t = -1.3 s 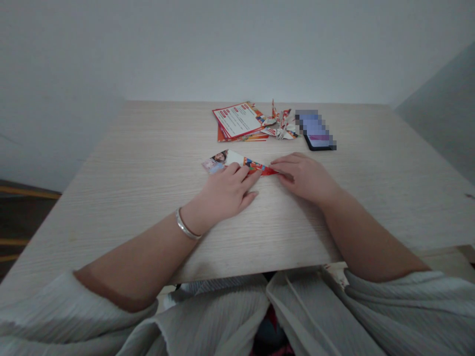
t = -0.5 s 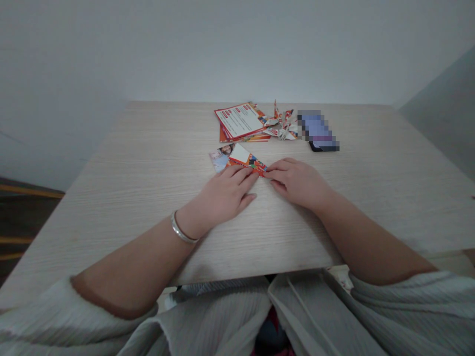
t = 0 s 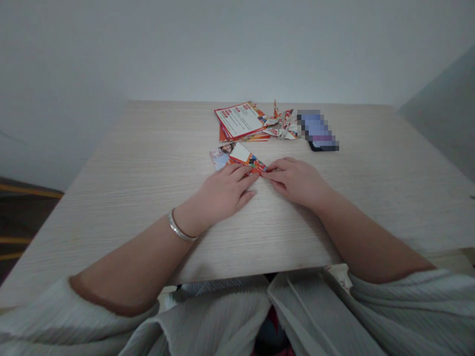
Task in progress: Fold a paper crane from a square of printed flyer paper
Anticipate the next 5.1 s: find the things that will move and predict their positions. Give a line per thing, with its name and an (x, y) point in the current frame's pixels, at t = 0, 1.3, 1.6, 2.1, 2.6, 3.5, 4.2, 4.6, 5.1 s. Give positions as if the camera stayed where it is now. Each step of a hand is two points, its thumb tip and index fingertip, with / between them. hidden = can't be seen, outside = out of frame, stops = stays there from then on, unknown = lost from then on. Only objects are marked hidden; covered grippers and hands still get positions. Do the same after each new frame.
square printed flyer paper: (238, 162) (238, 163) (238, 160) (238, 163) (238, 164) (247, 170) (247, 171) (236, 170) (237, 171)
left hand: (256, 193)/(257, 175) (225, 176)/(213, 184) (237, 179)/(237, 175) (239, 178)/(237, 180) (253, 181)/(248, 182) (245, 177)/(240, 181) (239, 173)/(235, 179) (250, 179)/(246, 181) (250, 178)/(244, 182)
right hand: (271, 181)/(261, 176) (270, 179)/(262, 178) (269, 179)/(262, 177) (265, 176)/(264, 177) (263, 178)/(260, 180) (278, 176)/(275, 177) (273, 175)/(270, 176) (258, 179)/(262, 184) (263, 180)/(264, 186)

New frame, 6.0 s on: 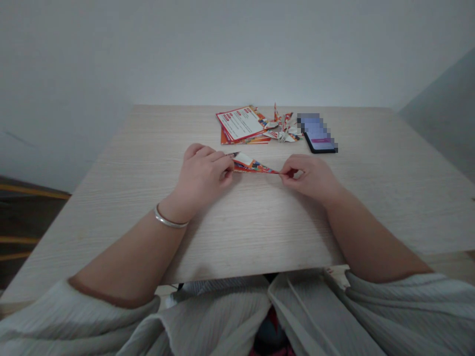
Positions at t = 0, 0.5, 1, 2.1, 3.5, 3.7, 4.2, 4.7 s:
square printed flyer paper: (245, 164) (249, 165) (251, 177) (256, 176) (259, 175) (256, 175) (255, 173) (253, 171)
left hand: (230, 170)/(228, 176) (215, 165)/(216, 167) (236, 183)/(241, 175) (245, 189)/(248, 168) (248, 186)/(249, 179) (235, 173)/(237, 165) (225, 173)/(231, 165) (236, 185)/(238, 167)
right hand: (283, 176)/(283, 179) (289, 175)/(287, 179) (289, 170)/(286, 171) (256, 193)/(258, 162) (278, 177)/(267, 164) (280, 176)/(268, 166) (286, 176)/(272, 169) (282, 175)/(275, 176)

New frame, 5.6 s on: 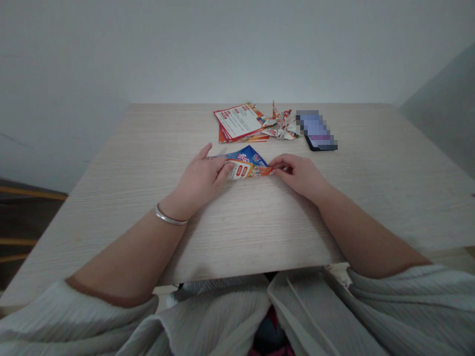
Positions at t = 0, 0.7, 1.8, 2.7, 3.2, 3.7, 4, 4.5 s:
square printed flyer paper: (246, 165) (247, 166) (254, 161) (255, 164) (261, 163) (260, 162) stops
left hand: (234, 164)/(230, 173) (244, 189)/(242, 190) (229, 178)/(244, 179) (237, 180)/(242, 182) (234, 176)/(238, 172) (234, 177)/(238, 174) (232, 174)/(233, 178) (228, 172)/(230, 160)
right hand: (274, 172)/(266, 170) (271, 182)/(267, 183) (283, 169)/(265, 165) (268, 186)/(259, 181) (268, 187)/(265, 184) (275, 180)/(268, 175) (273, 174)/(274, 171) (272, 166)/(269, 149)

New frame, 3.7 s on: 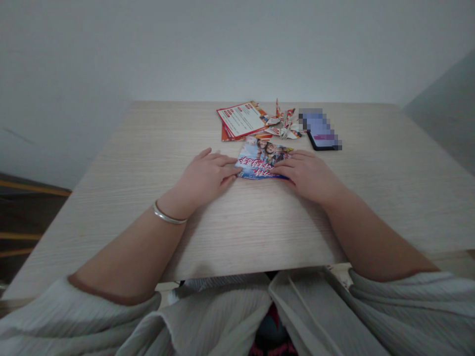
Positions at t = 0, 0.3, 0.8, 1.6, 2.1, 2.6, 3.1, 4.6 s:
left hand: (237, 176)/(240, 173) (235, 173)/(235, 177) (230, 171)/(233, 159) (251, 189)/(247, 175) (230, 171)/(222, 169) (232, 172)/(235, 171) (240, 177)/(242, 174) (247, 179)/(248, 172)
right hand: (278, 179)/(271, 175) (275, 174)/(277, 170) (275, 166)/(272, 148) (288, 162)/(278, 155) (280, 162)/(277, 153) (285, 164)/(273, 146) (272, 183)/(263, 171) (273, 171)/(270, 173)

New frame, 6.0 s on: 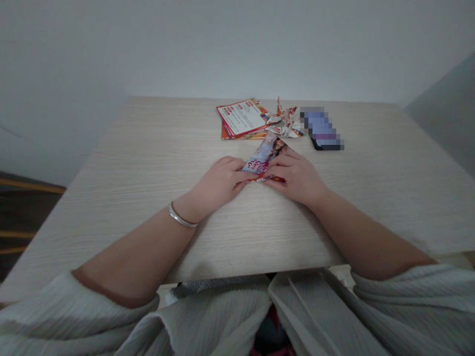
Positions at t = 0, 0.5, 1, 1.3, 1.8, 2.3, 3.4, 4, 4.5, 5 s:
left hand: (248, 181)/(257, 178) (241, 178)/(249, 176) (243, 184)/(250, 174) (246, 188)/(253, 175) (247, 192)/(249, 176) (251, 194)/(253, 171) (244, 189)/(240, 181) (246, 184)/(250, 175) (257, 190)/(253, 177) (248, 185)/(249, 175)
right hand: (264, 178)/(264, 177) (266, 177)/(262, 176) (267, 175)/(261, 173) (265, 177)/(262, 174) (266, 176)/(263, 174) (265, 174)/(261, 171) (266, 174)/(258, 172) (266, 174)/(259, 172) (270, 171)/(269, 172) (273, 169)/(266, 167)

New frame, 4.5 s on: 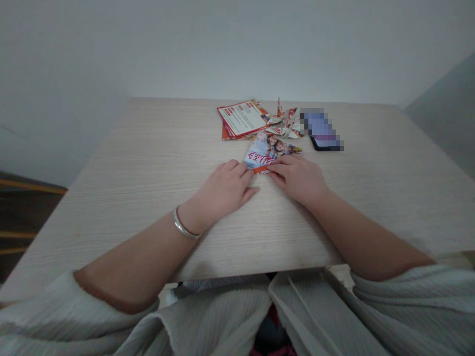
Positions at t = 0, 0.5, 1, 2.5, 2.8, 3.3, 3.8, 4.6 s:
left hand: (257, 190)/(253, 177) (248, 185)/(249, 175) (254, 189)/(256, 171) (244, 189)/(250, 169) (244, 189)/(248, 170) (234, 177)/(223, 176) (249, 183)/(249, 176) (243, 176)/(237, 180)
right hand: (270, 172)/(269, 172) (273, 170)/(266, 167) (275, 168)/(270, 167) (269, 176)/(257, 172) (270, 177)/(256, 171) (269, 177)/(256, 172) (269, 176)/(256, 171) (294, 172)/(287, 174)

